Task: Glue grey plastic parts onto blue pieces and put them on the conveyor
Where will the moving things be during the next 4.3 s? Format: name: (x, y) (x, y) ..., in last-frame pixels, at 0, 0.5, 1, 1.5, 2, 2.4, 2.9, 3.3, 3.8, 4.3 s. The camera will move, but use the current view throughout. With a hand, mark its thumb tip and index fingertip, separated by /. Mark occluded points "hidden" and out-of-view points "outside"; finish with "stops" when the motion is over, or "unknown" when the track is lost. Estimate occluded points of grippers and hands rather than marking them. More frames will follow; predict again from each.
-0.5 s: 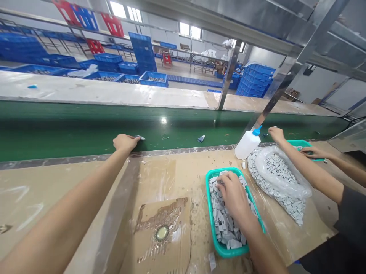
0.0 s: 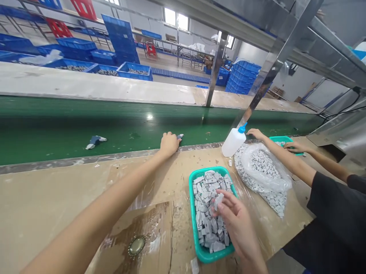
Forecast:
blue piece with grey tip: (180, 137) (145, 172) (60, 257) (25, 268) (47, 261) (54, 260) (96, 273) outside outside outside
small grey plastic part: (218, 201) (215, 203) (177, 222) (138, 243) (126, 253) (122, 253) (132, 255) (115, 273) (99, 271) (84, 265)
left hand: (181, 138)/(179, 140) (153, 173)/(149, 166) (95, 245)/(105, 226) (82, 251)/(99, 238) (84, 250)/(88, 246) (89, 252)/(92, 245) outside outside outside outside
right hand: (218, 202)/(215, 193) (217, 205)/(212, 194) (173, 232)/(176, 219) (148, 251)/(138, 241) (138, 259)/(118, 259) (136, 260)/(113, 260) (140, 261)/(127, 252) outside/(108, 273) outside outside/(82, 253)

